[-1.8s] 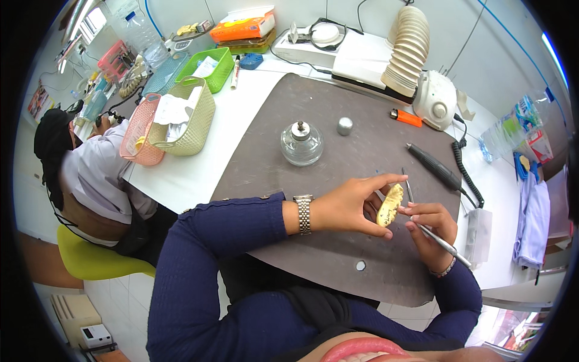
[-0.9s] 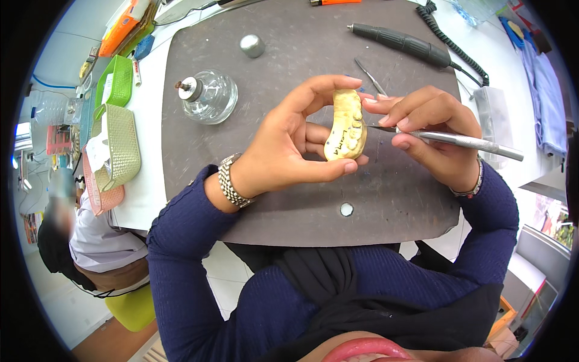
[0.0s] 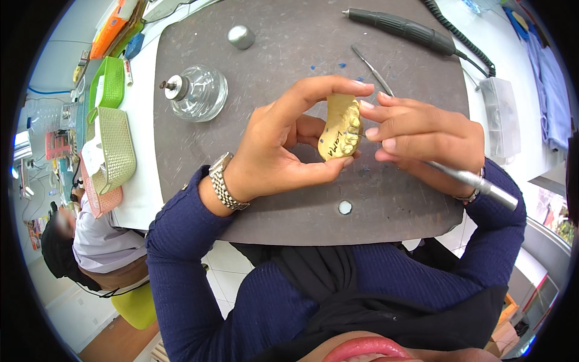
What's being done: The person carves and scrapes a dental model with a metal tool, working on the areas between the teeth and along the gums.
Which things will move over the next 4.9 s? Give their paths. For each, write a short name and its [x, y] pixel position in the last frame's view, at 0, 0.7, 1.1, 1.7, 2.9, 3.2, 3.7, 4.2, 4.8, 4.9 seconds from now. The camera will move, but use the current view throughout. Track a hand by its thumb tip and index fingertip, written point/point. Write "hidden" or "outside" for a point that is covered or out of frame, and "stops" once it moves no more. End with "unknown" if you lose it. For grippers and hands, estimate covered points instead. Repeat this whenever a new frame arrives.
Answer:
yellow plaster dental model: [342, 128] [340, 129] [342, 132] [342, 134] [339, 131] [338, 131] [304, 89] [340, 119] [349, 129] [347, 128]
silver metal craft knife: [443, 168] [448, 164] [448, 142] [449, 152] [439, 124] [432, 112] [476, 90] [463, 102] [449, 169] [447, 169]
left hand: [343, 156]/[356, 81] [343, 154]/[355, 85] [341, 154]/[360, 84] [340, 161]/[357, 84] [336, 159]/[350, 80] [335, 157]/[348, 78] [319, 116]/[295, 36] [344, 158]/[341, 63] [347, 170]/[343, 95] [346, 169]/[344, 94]
right hand: [386, 157]/[387, 147] [389, 154]/[392, 147] [387, 151]/[391, 139] [394, 152]/[402, 139] [384, 141]/[393, 130] [388, 126]/[395, 121] [442, 75]/[434, 74] [416, 101]/[412, 94] [388, 164]/[399, 143] [386, 165]/[397, 145]

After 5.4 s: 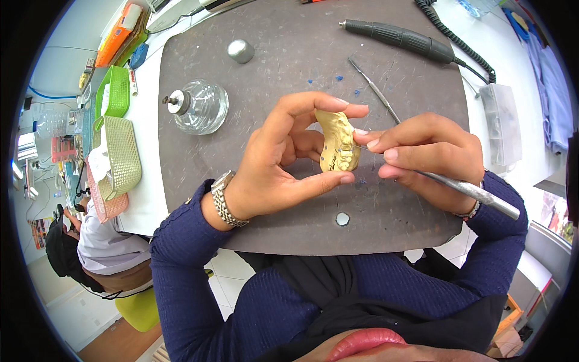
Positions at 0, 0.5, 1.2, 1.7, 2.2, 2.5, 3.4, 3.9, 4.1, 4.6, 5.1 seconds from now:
silver metal craft knife: [441, 179] [441, 187] [444, 167] [437, 156] [439, 141] [437, 138] [435, 130] [435, 130] [435, 131] [437, 146] [434, 193]
left hand: [342, 180]/[343, 101] [343, 181]/[344, 86] [345, 178]/[345, 87] [346, 177]/[341, 82] [346, 183]/[338, 77] [346, 187]/[339, 82] [348, 194]/[343, 89] [349, 194]/[344, 87] [348, 192]/[344, 88] [346, 177]/[348, 93] [338, 155]/[358, 89]
right hand: [385, 175]/[385, 157] [383, 174]/[381, 161] [383, 172]/[388, 152] [375, 154]/[383, 139] [379, 144]/[386, 133] [380, 145]/[384, 137] [380, 147]/[384, 140] [383, 145]/[386, 140] [382, 146]/[390, 142] [383, 161]/[390, 142] [361, 183]/[367, 176]

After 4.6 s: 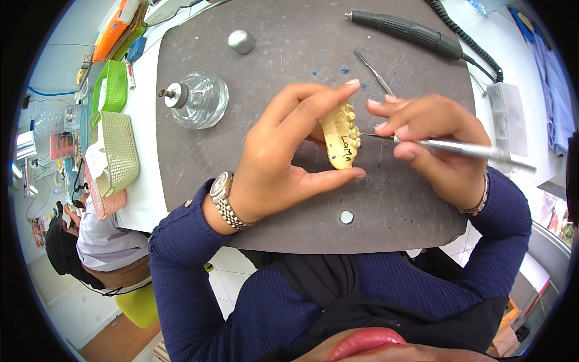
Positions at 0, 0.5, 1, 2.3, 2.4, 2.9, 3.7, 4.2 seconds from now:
yellow plaster dental model: [341, 136] [344, 129] [335, 126] hidden hidden [325, 112] [339, 139] [346, 143]
silver metal craft knife: [448, 146] [443, 194] [450, 181] [474, 134] [473, 136] [469, 117] [440, 193] [437, 216]
left hand: [351, 174]/[355, 87] [342, 151]/[366, 82] [342, 145]/[360, 74] [291, 99]/[320, 62] [286, 94]/[311, 58] [326, 117]/[328, 91] [335, 150]/[331, 130] [333, 161]/[344, 142]
right hand: [391, 159]/[399, 139] [367, 182]/[374, 174] [377, 165]/[385, 159] [414, 119]/[419, 109] [410, 120]/[416, 110] [409, 113]/[415, 98] [386, 176]/[388, 161] [384, 174]/[392, 170]

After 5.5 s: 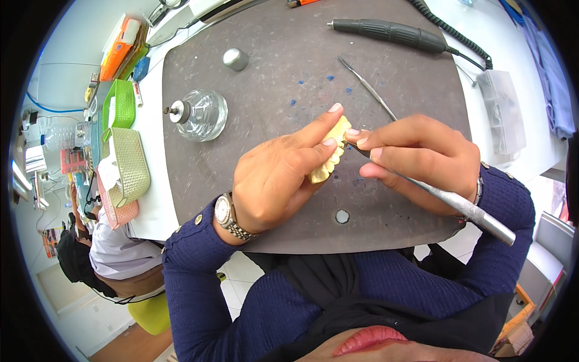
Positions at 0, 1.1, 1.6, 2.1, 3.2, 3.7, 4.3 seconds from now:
yellow plaster dental model: [332, 150] [326, 146] [328, 141] [332, 136] [326, 135] [325, 140] [322, 139]
silver metal craft knife: [434, 191] [442, 166] [441, 126] [436, 144] [458, 98] [445, 99] [426, 169]
left hand: [322, 167]/[330, 144] [325, 157]/[325, 131] [327, 150]/[329, 120] [325, 144]/[340, 111] [315, 146]/[324, 115] [312, 148]/[324, 122] [309, 149]/[324, 118]
right hand: [372, 173]/[375, 157] [370, 166]/[384, 148] [376, 145]/[383, 131] [369, 150]/[378, 133] [416, 93]/[408, 90] [403, 105]/[397, 103] [381, 163]/[377, 152]

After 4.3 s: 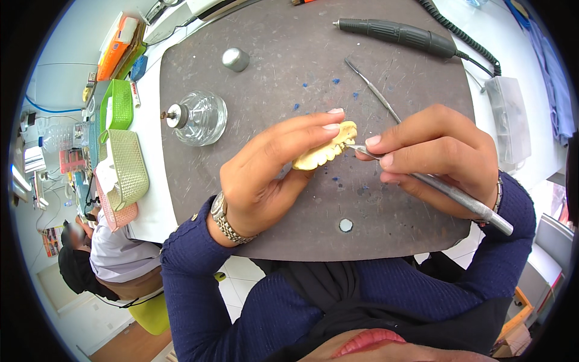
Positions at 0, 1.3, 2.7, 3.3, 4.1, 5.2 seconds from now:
yellow plaster dental model: [328, 148] [334, 151] [330, 151] [335, 154] [336, 156] [330, 140]
silver metal craft knife: [436, 183] [446, 167] [434, 137] [434, 130] [440, 145] [442, 124]
left hand: [314, 157]/[332, 127] [329, 155]/[329, 84] [328, 152]/[328, 84] [329, 158]/[344, 123] [328, 159]/[346, 130] [325, 148]/[333, 105]
right hand: [389, 174]/[387, 165] [384, 173]/[392, 162] [381, 159]/[390, 150] [381, 147]/[394, 146] [383, 155]/[398, 150] [418, 119]/[410, 118]

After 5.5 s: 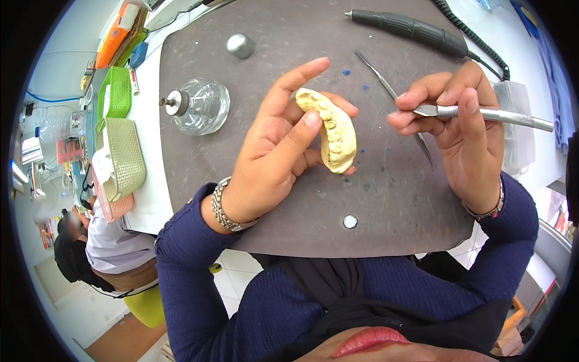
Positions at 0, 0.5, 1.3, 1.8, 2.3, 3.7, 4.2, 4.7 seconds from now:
yellow plaster dental model: [333, 130] [338, 136] [347, 163] [349, 161] [350, 154] [359, 152] stops
silver metal craft knife: [479, 114] [466, 112] [439, 181] [439, 181] [443, 193] [448, 184] [448, 194] [449, 169]
left hand: [320, 117]/[319, 63] [348, 181]/[350, 83] [359, 196]/[378, 109] [359, 197]/[373, 107] [357, 189]/[368, 98] [366, 198]/[368, 103] [365, 199]/[367, 104] [365, 197]/[367, 96]
right hand: [478, 82]/[445, 99] [443, 104]/[430, 109] [390, 186]/[398, 168] [390, 190]/[395, 168] [394, 192]/[396, 172] [396, 194]/[405, 168] [397, 197]/[405, 176] [404, 187]/[417, 156]

